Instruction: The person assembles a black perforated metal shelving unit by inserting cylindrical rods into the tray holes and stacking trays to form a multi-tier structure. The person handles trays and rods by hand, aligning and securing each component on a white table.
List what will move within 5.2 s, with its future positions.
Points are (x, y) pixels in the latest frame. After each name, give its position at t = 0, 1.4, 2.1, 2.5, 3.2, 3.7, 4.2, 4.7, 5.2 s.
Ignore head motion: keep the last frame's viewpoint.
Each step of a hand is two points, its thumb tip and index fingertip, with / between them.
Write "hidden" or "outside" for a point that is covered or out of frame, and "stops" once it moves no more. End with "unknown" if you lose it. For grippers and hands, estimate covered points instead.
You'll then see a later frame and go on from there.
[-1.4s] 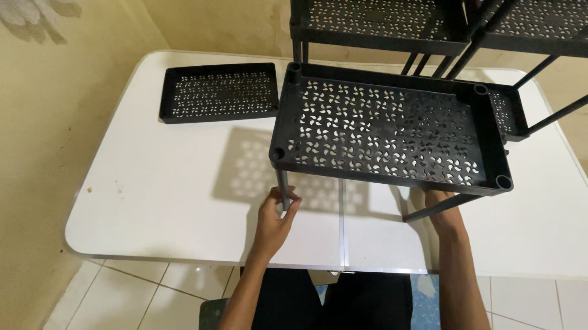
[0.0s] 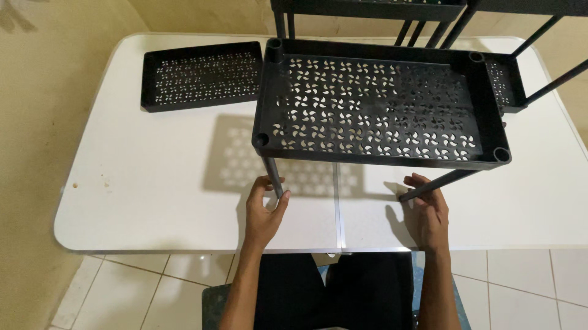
black perforated tray with four legs: (381, 104) (376, 104) (370, 104) (374, 104) (379, 119) (377, 114) (282, 104) (327, 155) (330, 148)
black cylindrical rod: hidden hidden hidden hidden hidden hidden (479, 203) (363, 227) (320, 238)
left hand: (289, 193)/(281, 181) (285, 191)/(276, 181) (283, 191)/(273, 186) (273, 195)/(271, 186) (282, 204)/(277, 194) (281, 196)/(281, 183) (172, 197)/(167, 191) (232, 139)/(213, 118) (242, 169)/(202, 147)
right hand: (417, 197)/(414, 176) (409, 198)/(416, 180) (417, 194)/(412, 178) (418, 195)/(412, 179) (433, 149)/(433, 144) (430, 148)/(431, 143) (472, 187)/(472, 169) (338, 229)/(339, 220) (314, 242)/(310, 234)

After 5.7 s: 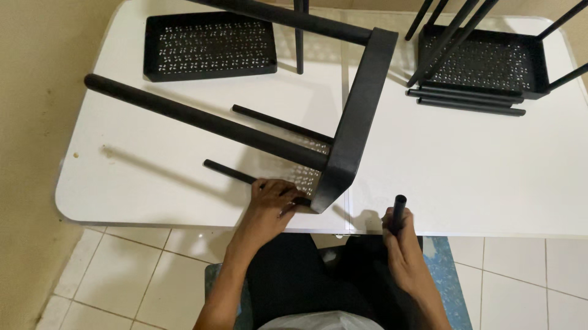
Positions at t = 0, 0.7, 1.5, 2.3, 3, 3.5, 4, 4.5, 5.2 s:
black perforated tray with four legs: (354, 124) (365, 125) (366, 124) (351, 114) (356, 120) (355, 125) (353, 124) (348, 115) (343, 116)
black cylindrical rod: (398, 213) (389, 232) (387, 231) (386, 222) (395, 225) (388, 220) (384, 215) (382, 215) (380, 213)
left hand: (298, 210)/(300, 195) (317, 212)/(309, 195) (316, 213)/(313, 197) (316, 213)/(307, 200) (318, 213)/(307, 200) (315, 213)/(308, 200) (316, 214)/(310, 199) (291, 210)/(281, 193) (287, 210)/(278, 199)
right hand: (383, 228)/(385, 217) (376, 237)/(366, 213) (371, 235)/(361, 212) (364, 224)/(360, 212) (374, 228)/(361, 206) (361, 222)/(355, 214) (357, 219)/(354, 217) (382, 222)/(376, 207) (386, 218)/(382, 208)

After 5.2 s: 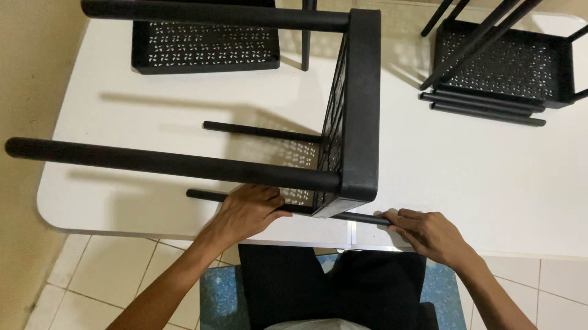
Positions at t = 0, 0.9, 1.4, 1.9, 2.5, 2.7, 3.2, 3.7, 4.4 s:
black perforated tray with four legs: (351, 117) (332, 121) (336, 116) (315, 124) (331, 123) (336, 120) (333, 116) (329, 130) (335, 168)
black cylindrical rod: (386, 221) (383, 213) (383, 213) (383, 213) (383, 213) (383, 213) (383, 213) (387, 234) (405, 178)
black cylindrical rod: (488, 115) (485, 113) (426, 151) (390, 151) (393, 144) (394, 145) (385, 151) (396, 176) (468, 101)
left hand: (289, 217)/(279, 204) (322, 217)/(303, 194) (283, 159)/(289, 145) (296, 137)/(301, 135) (300, 143)/(309, 132) (294, 151)/(305, 135) (294, 157)/(295, 140) (310, 287)/(297, 267) (317, 275)/(301, 244)
right hand: (392, 228)/(388, 216) (447, 121)/(454, 106) (395, 155)/(387, 137) (351, 152)/(341, 138) (358, 153)/(350, 145) (359, 154)/(347, 143) (363, 173)/(357, 141) (327, 240)/(335, 201) (314, 206)/(316, 193)

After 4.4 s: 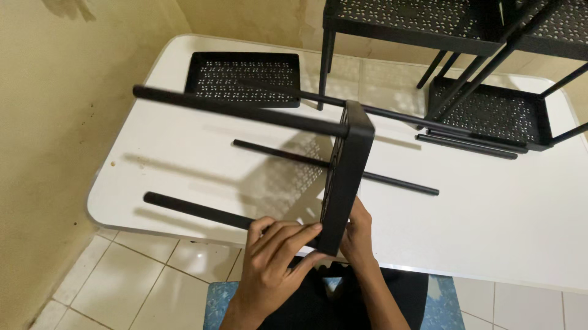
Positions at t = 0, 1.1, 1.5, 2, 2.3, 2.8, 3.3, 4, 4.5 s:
black perforated tray with four legs: (345, 176) (327, 162) (330, 159) (340, 153) (339, 155) (337, 155) (338, 154) (336, 148) (336, 145)
black cylindrical rod: (400, 183) (389, 129) stops
black cylindrical rod: (441, 126) (413, 92) stops
black cylindrical rod: (466, 147) (465, 141) (479, 166) (403, 236) (378, 241) (380, 235) (379, 229) (384, 236) (386, 229)
left hand: (327, 255)/(317, 225) (320, 246)/(306, 234) (317, 242)/(309, 235) (308, 236)/(308, 225) (309, 236)/(308, 225) (308, 234)/(310, 226) (307, 232)/(309, 225) (270, 223)/(259, 209) (271, 223)/(265, 212)
right hand: (325, 211)/(328, 200) (456, 147)/(456, 132) (464, 165)/(464, 161) (390, 239)/(391, 228) (364, 250)/(361, 238) (366, 245)/(360, 231) (365, 244)/(358, 230) (409, 255)/(411, 240) (407, 248)/(404, 239)

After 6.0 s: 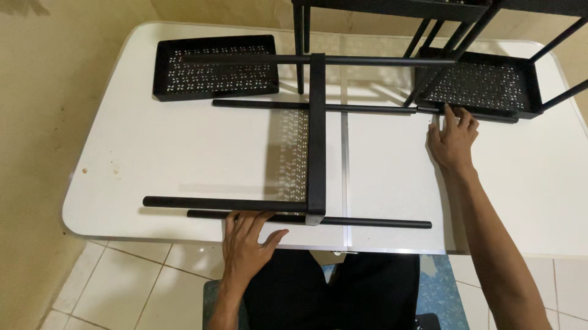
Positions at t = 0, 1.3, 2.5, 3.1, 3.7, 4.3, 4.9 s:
black perforated tray with four legs: (316, 139) (318, 134) (318, 133) (328, 159) (334, 128) (330, 122) (322, 126)
black cylindrical rod: (370, 109) (370, 109) (370, 109) (380, 100) (417, 37) (443, 38) (438, 51)
black cylindrical rod: (390, 61) (390, 61) (390, 61) (399, 82) (463, 105) (464, 153) (455, 174)
black cylindrical rod: (377, 223) (377, 223) hidden (372, 225) (377, 172) (376, 160) (374, 145)
black cylindrical rod: (467, 115) (398, 221) (401, 207) (394, 265) (373, 232) (372, 208) (359, 209)
left hand: (287, 231)/(271, 212) (232, 198)/(262, 190) (257, 183)/(267, 215) (241, 247)/(256, 267) (264, 214)/(261, 208) (205, 211)/(227, 157) (186, 144)/(222, 188)
right hand: (432, 128)/(446, 108) (388, 222)/(377, 205) (373, 222)/(367, 204) (369, 278)/(359, 256) (349, 239)/(345, 220) (353, 217)/(348, 200) (522, 154)/(482, 197)

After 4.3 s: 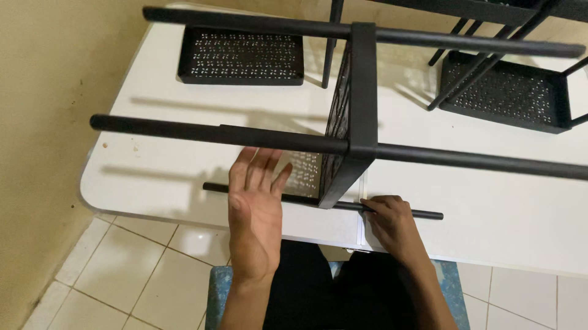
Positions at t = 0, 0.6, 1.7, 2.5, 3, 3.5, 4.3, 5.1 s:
black perforated tray with four legs: (351, 119) (353, 120) (354, 163) (331, 128) (331, 128) (334, 116) (343, 137) (345, 123)
black cylindrical rod: (478, 43) (483, 54) (498, 100) (440, 187) (426, 191) (436, 202) (424, 247) (395, 229)
black cylindrical rod: (492, 161) (488, 182) (472, 241) (394, 207) (394, 207) (394, 207) (394, 210) (393, 168)
black cylindrical rod: (399, 162) (402, 146) hidden (401, 45) (401, 45) (401, 45) (449, 51) (490, 93)
black cylindrical rod: (388, 210) (387, 208) (412, 164) (383, 92) (383, 92) (383, 92) (410, 73) (457, 29)
left hand: (235, 195)/(255, 143) (220, 125)/(251, 173) (246, 210)/(272, 238) (205, 233)/(233, 214) (185, 190)/(219, 180) (213, 177)/(226, 207) (191, 221)/(216, 243) (225, 203)/(217, 199)
right hand: (367, 217)/(362, 200) (561, 165)/(515, 205) (485, 222)/(466, 264) (414, 230)/(408, 221) (471, 214)/(446, 189) (479, 182)/(467, 214) (478, 239)/(462, 266) (436, 221)/(416, 226)

